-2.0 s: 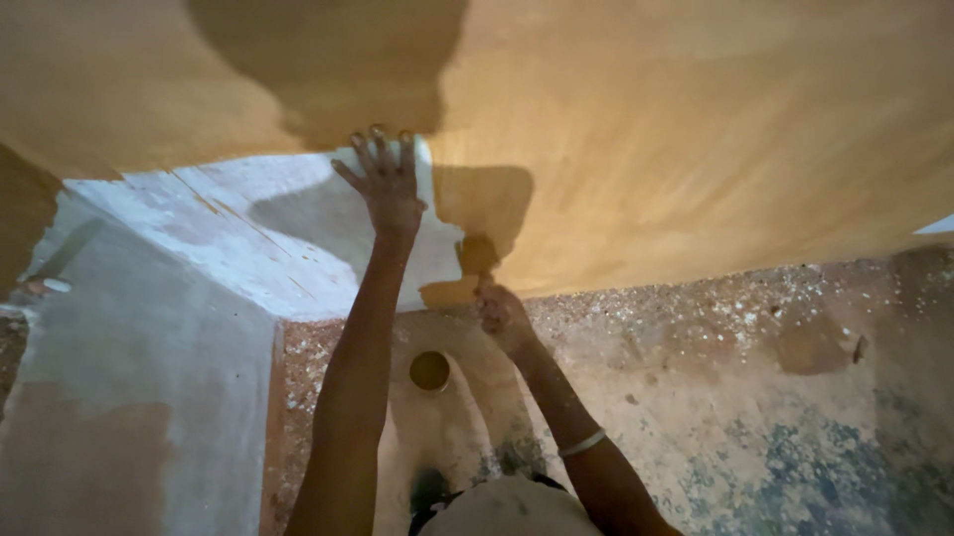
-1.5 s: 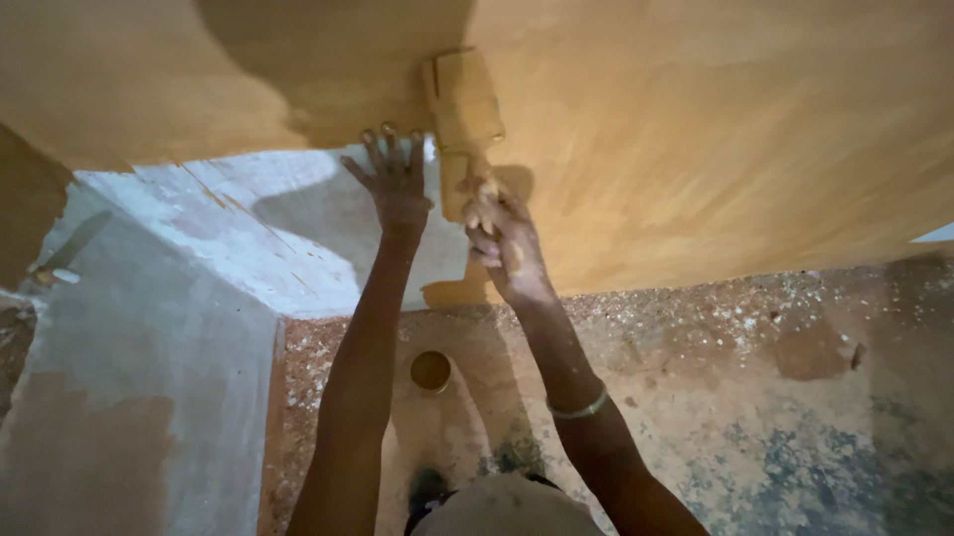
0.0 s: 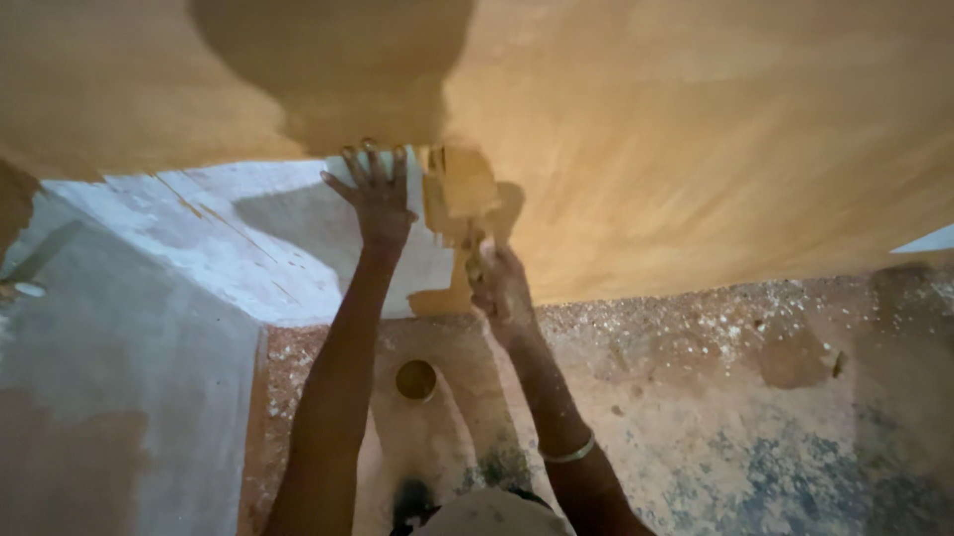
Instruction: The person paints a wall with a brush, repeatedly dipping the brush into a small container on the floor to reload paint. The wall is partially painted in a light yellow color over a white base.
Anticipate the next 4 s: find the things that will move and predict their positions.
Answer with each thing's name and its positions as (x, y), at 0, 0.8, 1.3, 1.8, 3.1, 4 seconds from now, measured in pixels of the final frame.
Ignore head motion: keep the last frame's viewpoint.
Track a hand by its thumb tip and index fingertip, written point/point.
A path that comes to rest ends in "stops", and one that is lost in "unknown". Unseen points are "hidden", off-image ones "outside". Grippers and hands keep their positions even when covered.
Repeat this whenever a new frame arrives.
wide paintbrush coated in yellow paint: (471, 197) (466, 205) (458, 277) (468, 131) (468, 254) (472, 227)
right hand: (480, 253)/(474, 256) (480, 259)/(468, 261) (469, 300)/(459, 306) (480, 220)/(475, 223) (479, 282)/(470, 286) (487, 275)/(476, 272)

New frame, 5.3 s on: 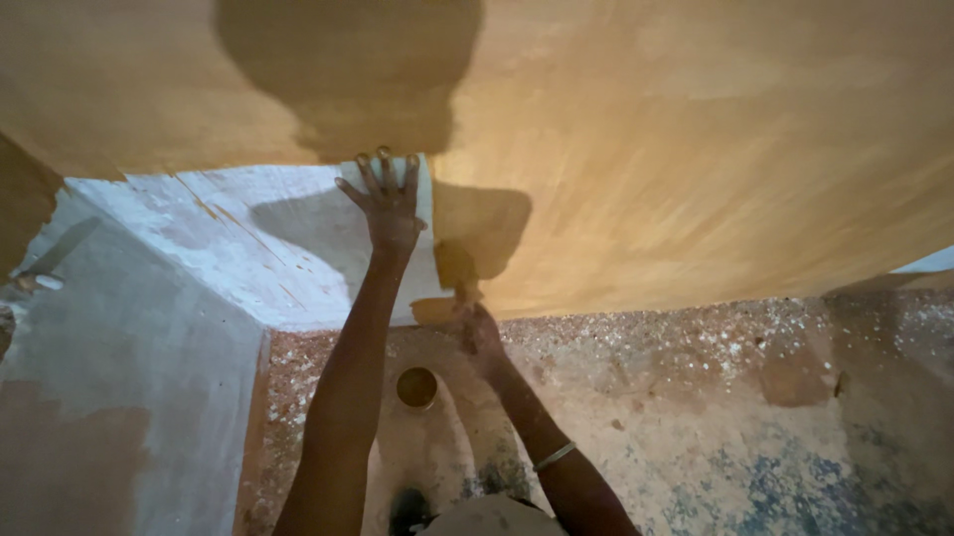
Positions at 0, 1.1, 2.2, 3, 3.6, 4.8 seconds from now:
wide paintbrush coated in yellow paint: (458, 274) (455, 252) (478, 206) (468, 207) (477, 189) (463, 271)
right hand: (466, 305)/(459, 314) (473, 289)/(464, 289) (494, 272)/(482, 277) (478, 278)/(475, 281) (487, 264)/(482, 266) (473, 306)/(462, 300)

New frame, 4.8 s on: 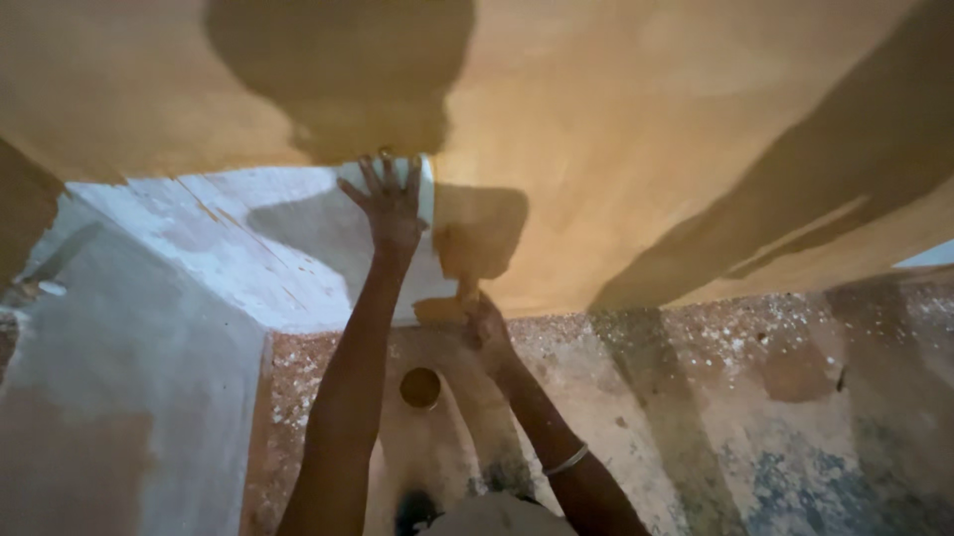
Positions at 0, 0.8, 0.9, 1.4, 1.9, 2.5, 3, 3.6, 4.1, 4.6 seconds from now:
wide paintbrush coated in yellow paint: (464, 264) (479, 249) (475, 287) (472, 141) (467, 264) (487, 248) (507, 178) (481, 275) (495, 213) (489, 239)
left hand: (428, 215)/(413, 153) (428, 216)/(410, 150) (430, 216)/(411, 150) (430, 215)/(408, 153) (428, 222)/(408, 156) (426, 216)/(408, 153) (427, 219)/(404, 156) (427, 221)/(407, 161) (425, 225)/(412, 172) (421, 233)/(410, 181)
right hand: (474, 299)/(463, 293) (497, 290)/(476, 293) (497, 308)/(474, 310) (480, 224)/(464, 219) (487, 289)/(474, 290) (501, 288)/(490, 285) (519, 246)/(507, 235) (494, 290)/(490, 296) (514, 263)/(504, 270) (506, 286)/(499, 283)

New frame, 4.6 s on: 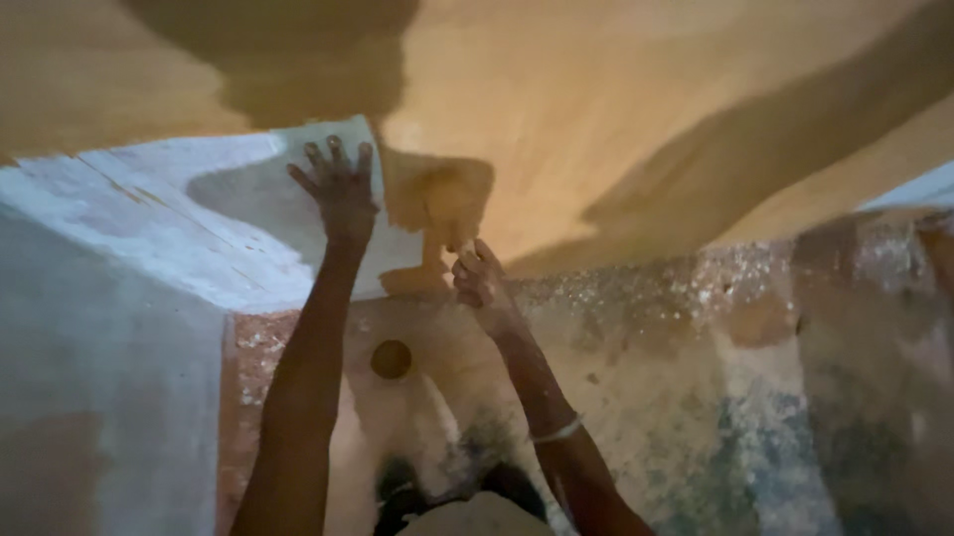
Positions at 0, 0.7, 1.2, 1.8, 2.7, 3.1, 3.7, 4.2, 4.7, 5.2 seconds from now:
wide paintbrush coated in yellow paint: (450, 208) (422, 200) (413, 228) (436, 150) (382, 344) (391, 349) (400, 360) (415, 366) (410, 359) (414, 353)
left hand: (381, 204)/(364, 148) (380, 197)/(372, 147) (351, 198)/(364, 162) (372, 208)/(367, 167) (367, 370)/(359, 369) stops
right hand: (470, 257)/(463, 253) (456, 242)/(441, 253) (429, 267)/(418, 264) (456, 224)/(446, 225) (397, 350)/(392, 346) (398, 352)/(399, 350) (423, 368)/(410, 360) (442, 376)/(430, 366) (439, 373)/(437, 367) (444, 375)/(442, 361)

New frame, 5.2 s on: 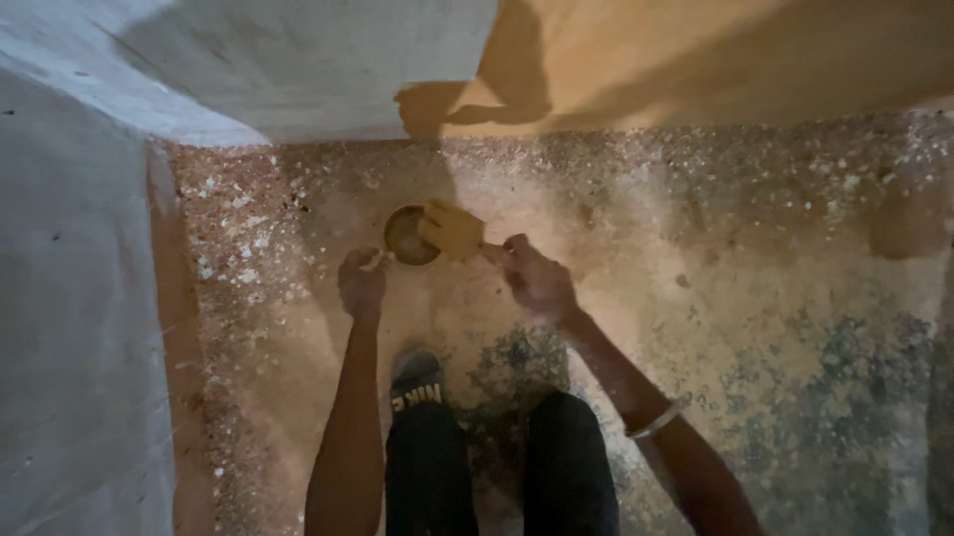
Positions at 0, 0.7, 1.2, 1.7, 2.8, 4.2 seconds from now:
wide paintbrush coated in yellow paint: (461, 235) (506, 264) (500, 101) (519, 52) (489, 130) (494, 138)
left hand: (389, 257)/(373, 256) (402, 221)/(361, 191) (401, 34)/outside (414, 38)/outside (401, 19)/outside (431, 47)/outside
right hand: (506, 273)/(503, 252) (524, 308)/(522, 290) (495, 142)/(488, 136) (520, 127)/(511, 108) (494, 159)/(482, 161) (502, 159)/(494, 157)

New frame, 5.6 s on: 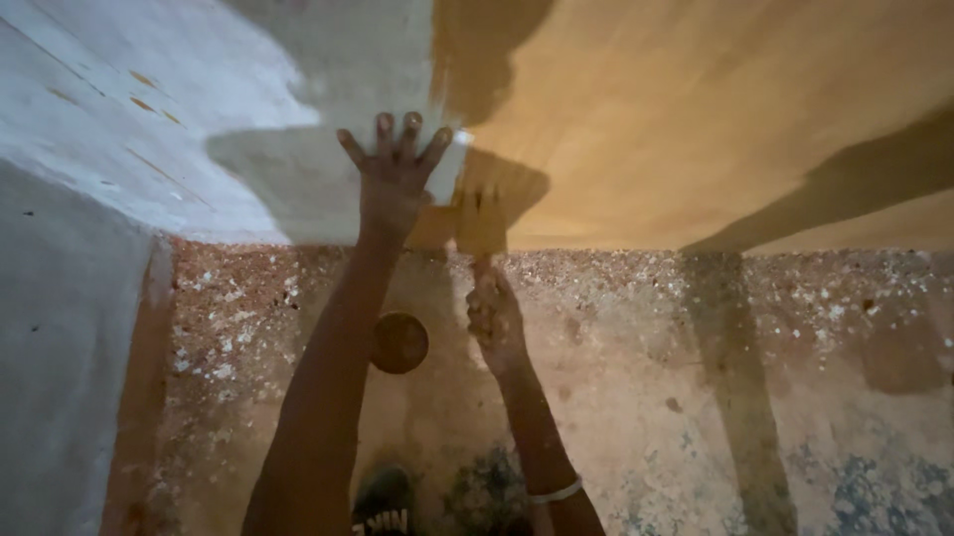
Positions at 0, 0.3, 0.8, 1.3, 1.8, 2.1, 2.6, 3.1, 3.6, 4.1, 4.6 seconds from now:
wide paintbrush coated in yellow paint: (481, 231) (485, 230) (477, 275) (502, 187) (478, 227) (489, 197) (491, 205) (468, 266) (478, 217) (517, 169) (486, 255)
left hand: (431, 190)/(445, 135) (424, 176)/(443, 135) (425, 169)/(442, 135) (432, 178)/(441, 138) (411, 170)/(446, 136) (425, 178)/(444, 137) (433, 188)/(442, 138) (433, 193)/(446, 135) (424, 182)/(445, 131) (434, 197)/(448, 136) (404, 164)/(446, 129)
right hand: (485, 279)/(477, 264) (485, 274)/(480, 259) (489, 293)/(471, 288) (495, 265)/(493, 246) (485, 274)/(475, 267) (488, 271)/(489, 243) (495, 275)/(486, 254) (470, 287)/(461, 281) (480, 277)/(476, 258) (516, 272)/(508, 239) (499, 287)/(486, 280)

